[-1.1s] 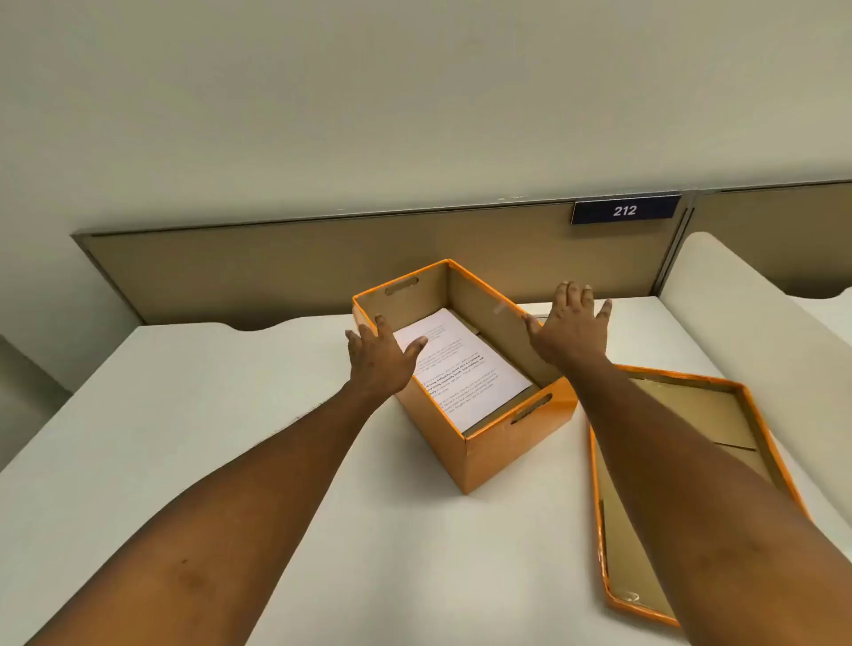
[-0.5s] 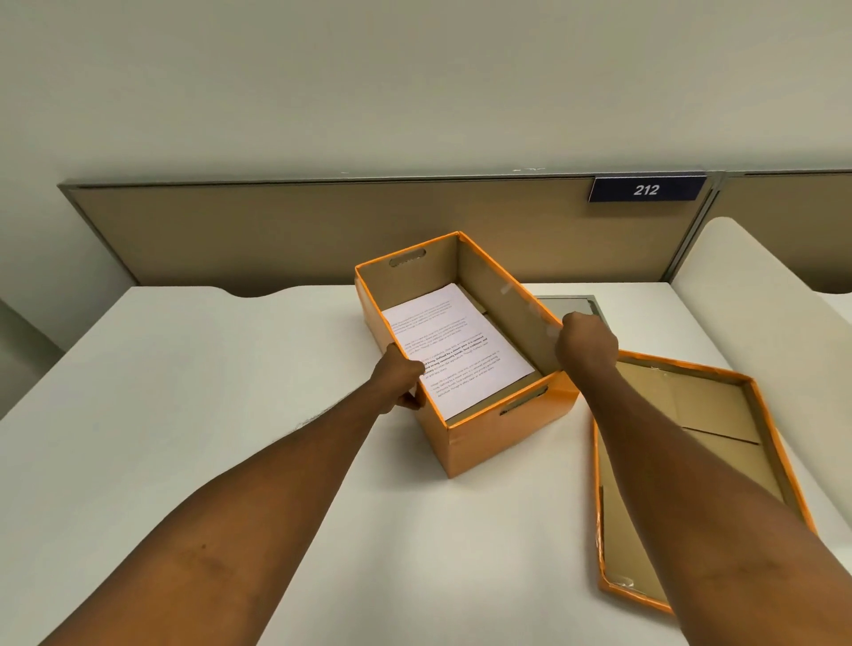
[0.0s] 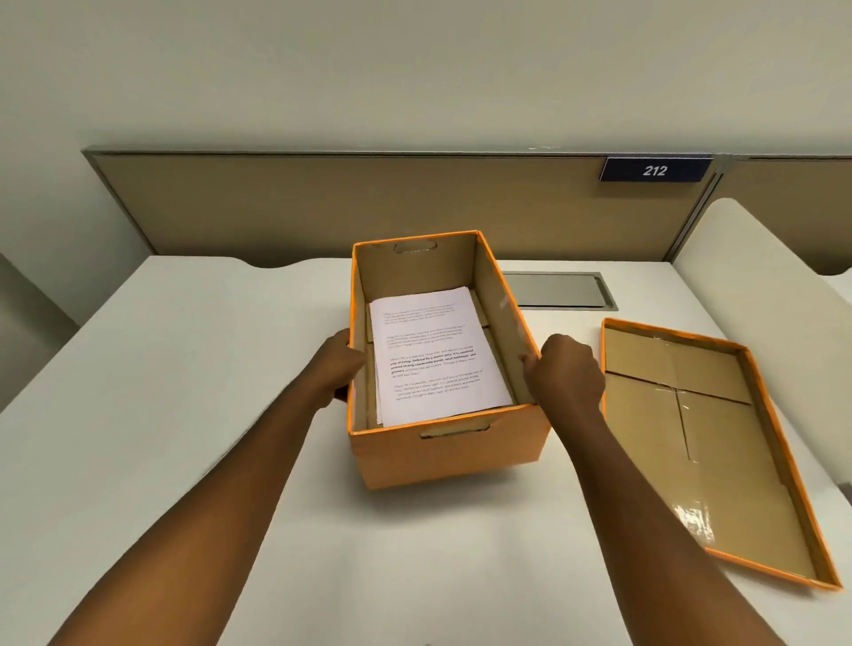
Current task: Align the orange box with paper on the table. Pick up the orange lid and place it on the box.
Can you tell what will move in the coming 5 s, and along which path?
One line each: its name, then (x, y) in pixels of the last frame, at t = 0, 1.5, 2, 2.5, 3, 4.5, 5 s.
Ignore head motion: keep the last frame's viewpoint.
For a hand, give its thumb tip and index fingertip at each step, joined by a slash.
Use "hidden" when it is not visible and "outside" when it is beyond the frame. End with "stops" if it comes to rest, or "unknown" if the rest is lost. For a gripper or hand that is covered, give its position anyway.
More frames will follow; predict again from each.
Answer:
orange cardboard box with papers: (442, 362) (363, 442) stops
orange box lid: (699, 440) (699, 440) (699, 440) (679, 436) (652, 382) (430, 171) (420, 254)
left hand: (361, 357)/(371, 339) (412, 408)/(400, 377) (632, 470)/(605, 462) (611, 489)/(605, 485) (585, 417)/(578, 413) (483, 129)/(425, 186) (336, 235)/(337, 223)
right hand: (531, 363)/(538, 372) (513, 448)/(516, 476) (651, 464)/(667, 469) (789, 522)/(809, 525) (786, 497)/(778, 474) (426, 338)/(468, 293) (476, 311)/(534, 298)

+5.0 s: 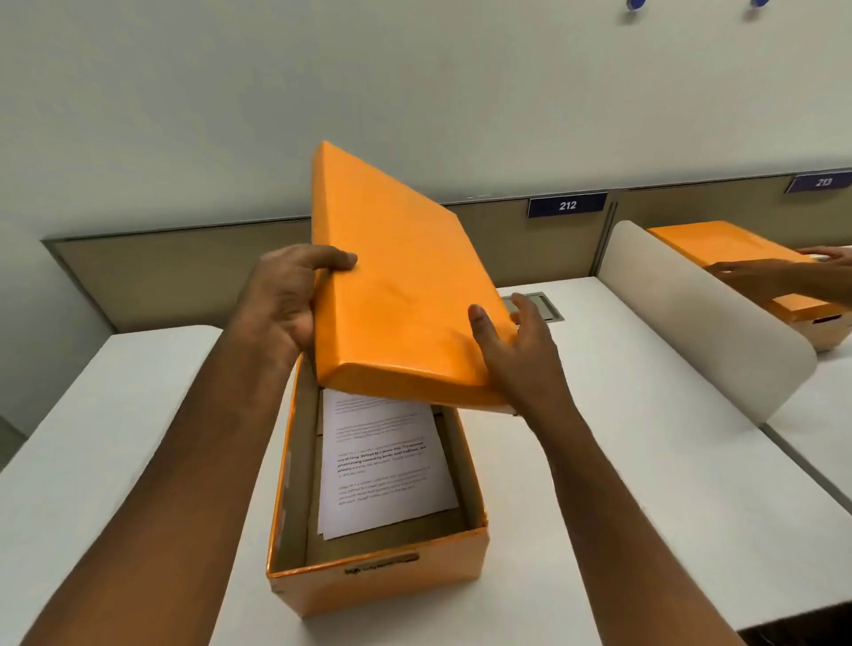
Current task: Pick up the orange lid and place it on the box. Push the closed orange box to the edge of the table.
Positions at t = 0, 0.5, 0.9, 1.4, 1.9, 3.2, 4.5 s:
orange cardboard box with papers: (379, 486) (379, 486) (379, 486) (379, 486) (379, 486) (392, 588) (210, 474)
orange box lid: (406, 286) (397, 385) (381, 424) (373, 431) (372, 440) (378, 437) (206, 352)
left hand: (361, 270)/(353, 263) (325, 391)/(321, 376) (306, 418)/(301, 417) (293, 436)/(292, 436) (303, 449)/(276, 432) (272, 532)/(276, 518) (96, 449)/(103, 432)
right hand: (474, 312)/(509, 302) (459, 395)/(494, 391) (435, 424)/(472, 424) (422, 434)/(463, 434) (427, 444)/(450, 410) (476, 462)/(472, 431) (265, 454)/(278, 379)

